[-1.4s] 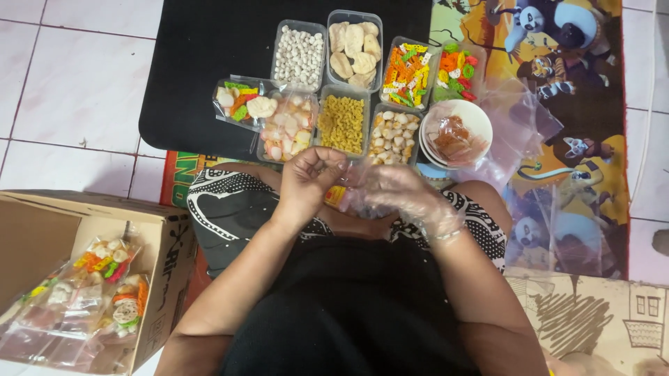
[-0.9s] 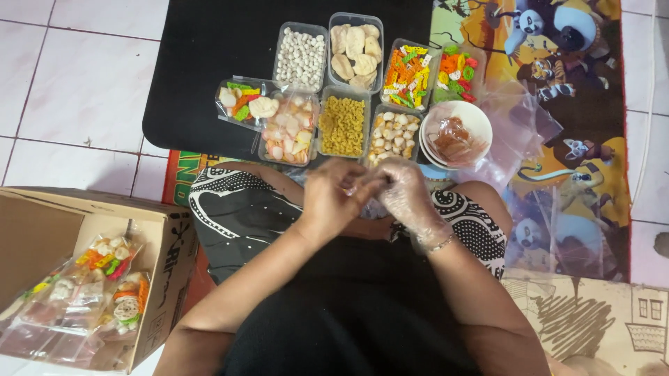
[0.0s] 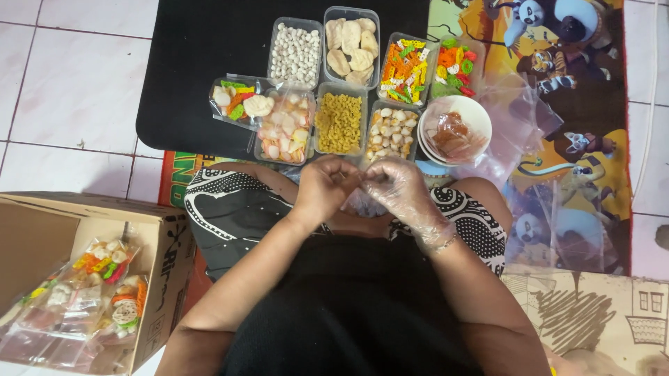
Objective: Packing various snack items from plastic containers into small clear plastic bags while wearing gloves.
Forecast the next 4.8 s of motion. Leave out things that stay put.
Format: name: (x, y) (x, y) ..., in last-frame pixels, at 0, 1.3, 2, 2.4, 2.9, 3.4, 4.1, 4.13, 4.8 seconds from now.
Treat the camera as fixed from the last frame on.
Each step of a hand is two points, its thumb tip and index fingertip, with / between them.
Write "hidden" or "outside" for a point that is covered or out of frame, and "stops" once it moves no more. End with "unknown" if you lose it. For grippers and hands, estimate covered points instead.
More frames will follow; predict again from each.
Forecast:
left hand: (360, 178)/(358, 177) (355, 182)/(357, 178) (352, 181)/(352, 183) (360, 184)/(354, 190) (363, 201)/(353, 179) (357, 186)/(343, 180) (360, 198)/(358, 183) (360, 199)/(358, 185) (359, 200)/(355, 190)
right hand: (358, 186)/(362, 180) (370, 173)/(362, 175) (364, 178)/(362, 181) (364, 169)/(368, 174) (359, 185)/(361, 179) (363, 179)/(357, 177) (347, 206)/(361, 208) (347, 206)/(362, 209) (350, 194)/(354, 204)

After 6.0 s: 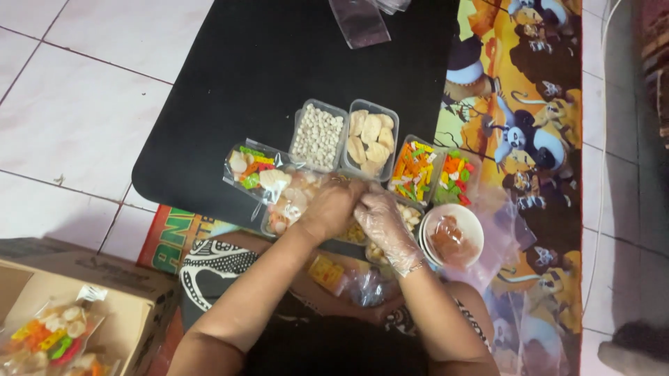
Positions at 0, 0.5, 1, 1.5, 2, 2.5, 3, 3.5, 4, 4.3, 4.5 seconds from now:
small clear plastic bag: (358, 195) (334, 157) (327, 145) (320, 145) (322, 146) (336, 145) (339, 149) stops
left hand: (356, 209)/(358, 196) (333, 171)/(330, 162) (327, 161)/(314, 152) (326, 154)/(314, 152) (327, 151)/(318, 143) (340, 156)/(330, 147) (343, 156)/(335, 150) (345, 156)/(336, 150) (346, 153)/(339, 148) stops
right hand: (351, 205)/(349, 203) (333, 163)/(334, 162) (339, 139)/(341, 133) (322, 152)/(321, 143) (330, 153)/(331, 144) (342, 138)/(342, 126) (338, 144)/(339, 132) (330, 143)/(334, 132) (340, 143)/(336, 135) stops

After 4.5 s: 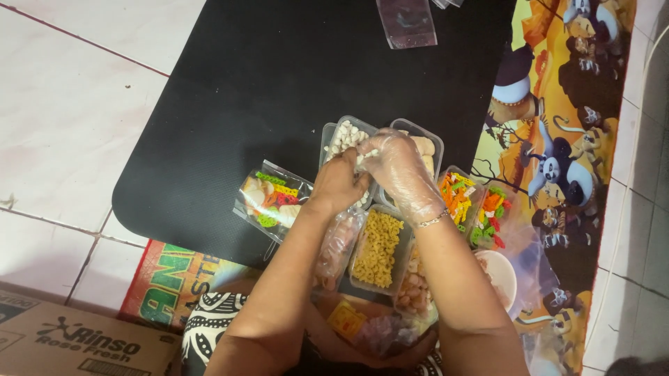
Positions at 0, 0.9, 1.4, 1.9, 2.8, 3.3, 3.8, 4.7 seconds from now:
small clear plastic bag: (360, 167) (361, 171) (361, 171) (360, 173) (357, 172) (354, 168) (356, 169) (408, 242)
first pinch of white round snacks: (365, 158) (365, 165) (364, 165) hidden hidden (353, 169) (356, 170) (408, 243)
left hand: (365, 175)/(356, 165) (367, 176)/(357, 160) (368, 176)/(358, 163) (368, 179)/(359, 165) (368, 173)/(371, 160) (352, 158)/(362, 149) (356, 155)/(360, 151) (406, 258)/(409, 236)
right hand: (365, 164)/(359, 154) (368, 169)/(360, 163) (369, 171)/(358, 163) (362, 167)/(357, 163) (359, 163)/(362, 156) (354, 164)/(357, 153) (358, 162)/(363, 162) (429, 244)/(436, 243)

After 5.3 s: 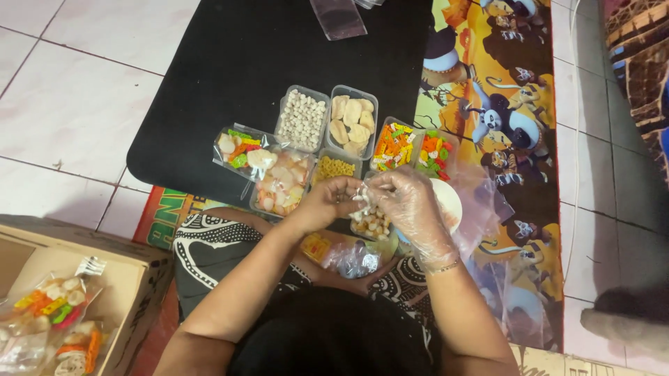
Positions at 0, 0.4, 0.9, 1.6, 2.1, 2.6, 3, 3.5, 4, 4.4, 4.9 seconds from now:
small clear plastic bag: (362, 198) (361, 214) (361, 224) (365, 214) (365, 207) (337, 184) (304, 153) (296, 151) (298, 145) (310, 146) (317, 151)
first pinch of white round snacks: (361, 198) (359, 219) (359, 231) (364, 212) (364, 207) (336, 185) hidden hidden hidden hidden hidden
left hand: (363, 208)/(365, 188) (364, 210)/(368, 195) (372, 217)/(376, 208) (370, 223)/(377, 201) (368, 218)/(372, 210) (346, 197)/(341, 187) (317, 159)/(302, 153) (301, 158)/(293, 153) (301, 151)/(293, 135) (310, 154)/(303, 139) (319, 154)/(313, 151)
right hand: (367, 194)/(371, 184) (368, 201)/(373, 199) (364, 212)/(363, 212) (372, 215)/(368, 207) (372, 210)/(376, 208) (348, 182)/(354, 177) (327, 163)/(328, 160) (299, 147)/(307, 140) (306, 137)/(316, 136) (310, 128)/(314, 120) (310, 139)/(309, 128)

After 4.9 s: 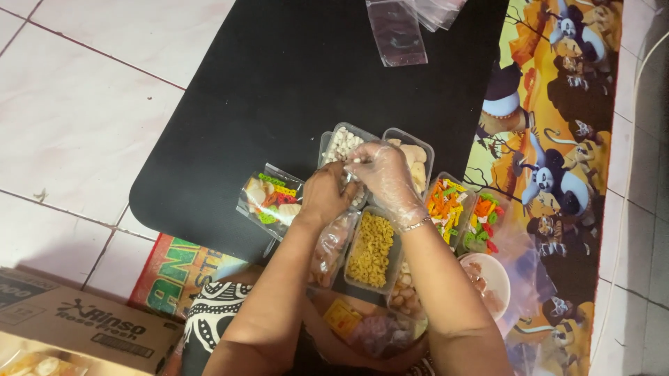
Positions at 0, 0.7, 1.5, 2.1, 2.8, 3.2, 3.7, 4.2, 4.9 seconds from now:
left hand: (354, 185)/(344, 177) (356, 184)/(347, 177) (356, 174)/(354, 162) (352, 172)/(352, 160) (355, 174)/(355, 163) (355, 169)/(354, 163) (357, 168)/(357, 163) stops
right hand: (349, 171)/(350, 156) (354, 177)/(350, 167) (358, 162)/(358, 157) (358, 164)/(356, 154) (358, 176)/(357, 169) (359, 175)/(361, 168) (359, 178)/(363, 172) (359, 177)/(356, 167) (357, 183)/(360, 176)

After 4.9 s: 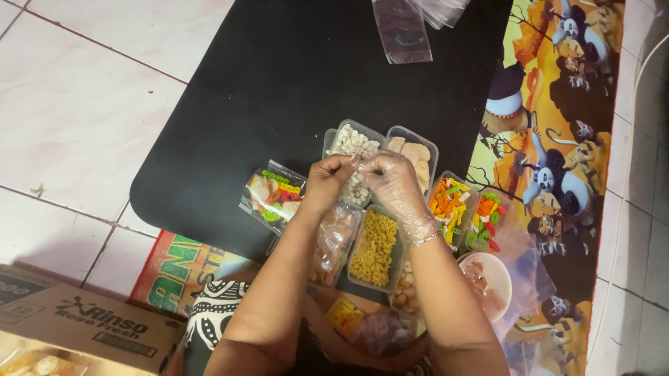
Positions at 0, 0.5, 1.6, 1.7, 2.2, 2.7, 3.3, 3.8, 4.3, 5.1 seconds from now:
small clear plastic bag: (358, 178) (360, 179) (359, 177) (361, 177) (362, 181) (360, 188) (359, 189) (358, 189) (357, 192) (354, 199)
left hand: (357, 166)/(358, 164) (364, 178)/(361, 169) (369, 188)/(365, 175) (367, 189)/(365, 177) (370, 192)/(365, 180) (367, 187)/(364, 175) (364, 181)/(363, 174) (359, 180)/(358, 176) (360, 181)/(359, 178) (364, 185)/(361, 180)
right hand: (356, 179)/(360, 172) (362, 178)/(369, 161) (367, 175)/(370, 168) (368, 176)/(369, 172) (370, 170)/(371, 169) (368, 175)/(366, 177) (367, 184)/(369, 177) (363, 189)/(363, 187) (360, 189)/(362, 185) (371, 188)/(371, 191)

